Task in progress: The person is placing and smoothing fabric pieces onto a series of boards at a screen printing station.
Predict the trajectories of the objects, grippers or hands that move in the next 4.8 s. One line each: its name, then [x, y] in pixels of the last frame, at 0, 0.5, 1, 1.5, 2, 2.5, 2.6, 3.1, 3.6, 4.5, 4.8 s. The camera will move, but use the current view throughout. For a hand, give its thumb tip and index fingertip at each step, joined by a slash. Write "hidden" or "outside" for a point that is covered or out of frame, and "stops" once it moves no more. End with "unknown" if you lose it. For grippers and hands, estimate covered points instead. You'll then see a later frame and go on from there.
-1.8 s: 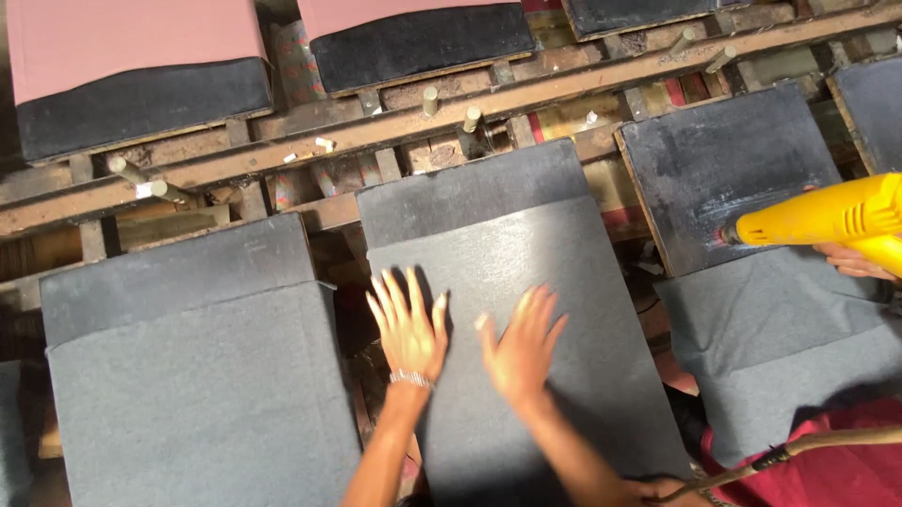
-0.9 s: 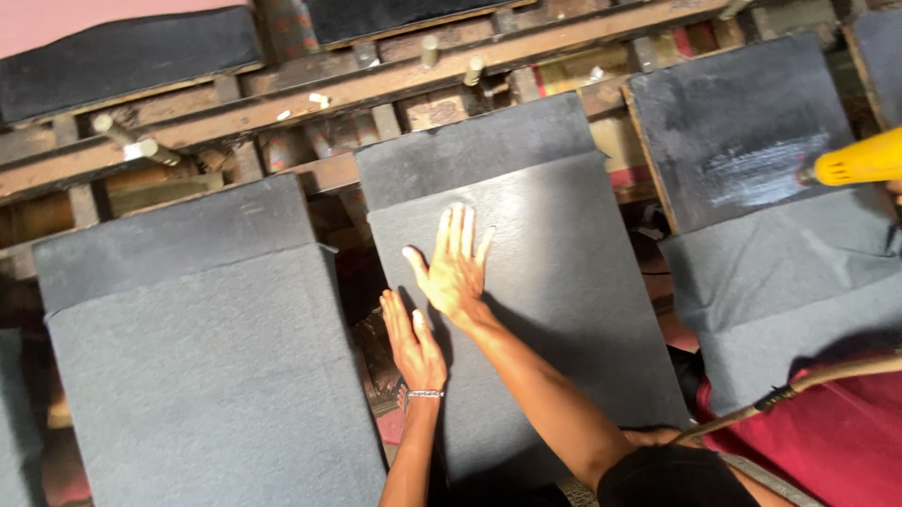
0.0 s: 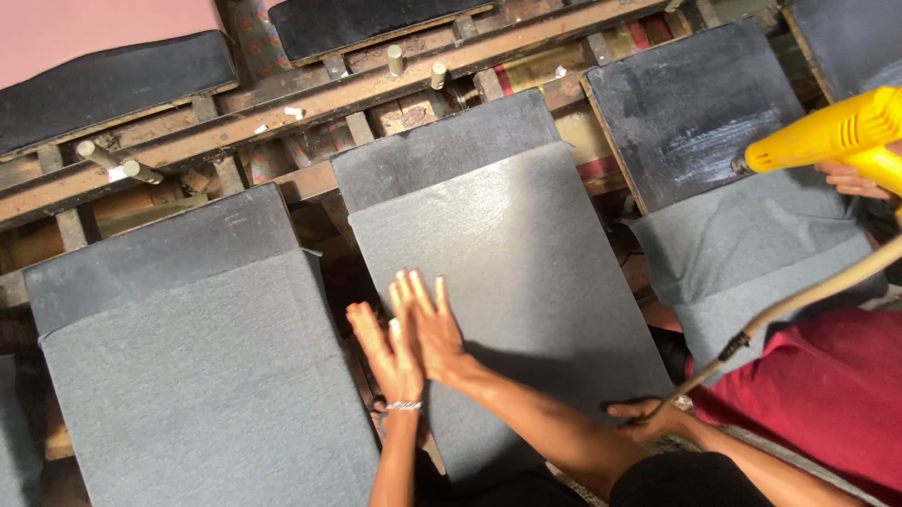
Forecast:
gray fabric piece: [204, 397] [204, 397] [204, 397] [208, 423] [231, 440] [230, 430] [217, 432] stops
left hand: [394, 324]/[361, 305] [203, 420]/[144, 404] [127, 349]/[81, 329] [145, 344]/[89, 327] [128, 348]/[79, 334] [63, 337]/[63, 333] [70, 347]/[30, 341] [205, 332]/[177, 306] [452, 422]/[396, 407] [475, 314]/[434, 294] [441, 231]/[398, 205]
right hand: [391, 328]/[391, 286] [236, 465]/[266, 396] [213, 399]/[257, 345] [221, 304]/[262, 265] [313, 276]/[326, 245] [348, 241]/[359, 242] [304, 254]/[322, 243] [241, 293]/[265, 248] [461, 215]/[484, 180] [477, 318]/[481, 269] [499, 205]/[514, 163]

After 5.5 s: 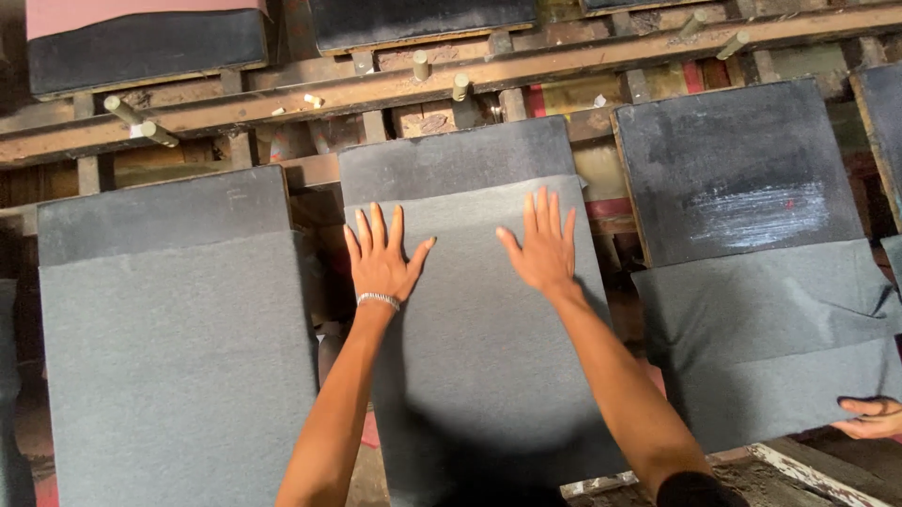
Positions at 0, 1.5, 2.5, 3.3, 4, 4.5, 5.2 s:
gray fabric piece: [772, 345] [740, 343] [749, 283] stops
left hand: [433, 245]/[398, 209] [646, 371]/[643, 327] [633, 196]/[610, 168] [732, 221]/[694, 186] [716, 217]/[681, 184] [705, 234]/[677, 206] [708, 389]/[654, 359]
right hand: [498, 232]/[528, 195] [857, 302]/[848, 317] [818, 154]/[841, 140] [762, 205]/[804, 205] [773, 188]/[812, 189] [733, 232]/[769, 217] [656, 262]/[678, 217]

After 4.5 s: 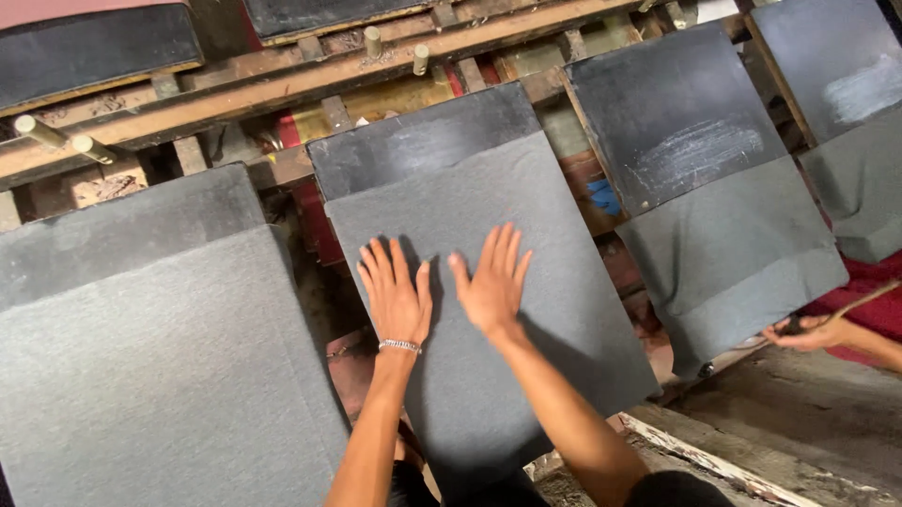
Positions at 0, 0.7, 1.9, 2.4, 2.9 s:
gray fabric piece: [733, 261] [733, 261] [733, 261] [709, 263] [730, 229]
left hand: [425, 266]/[394, 240] [414, 451]/[374, 422] [435, 383]/[395, 380] [648, 329]/[658, 293] [621, 175]/[622, 164]
right hand: [454, 258]/[496, 233] [379, 306]/[401, 251] [579, 224]/[599, 188] [743, 250]/[782, 252] [768, 109]/[765, 103]

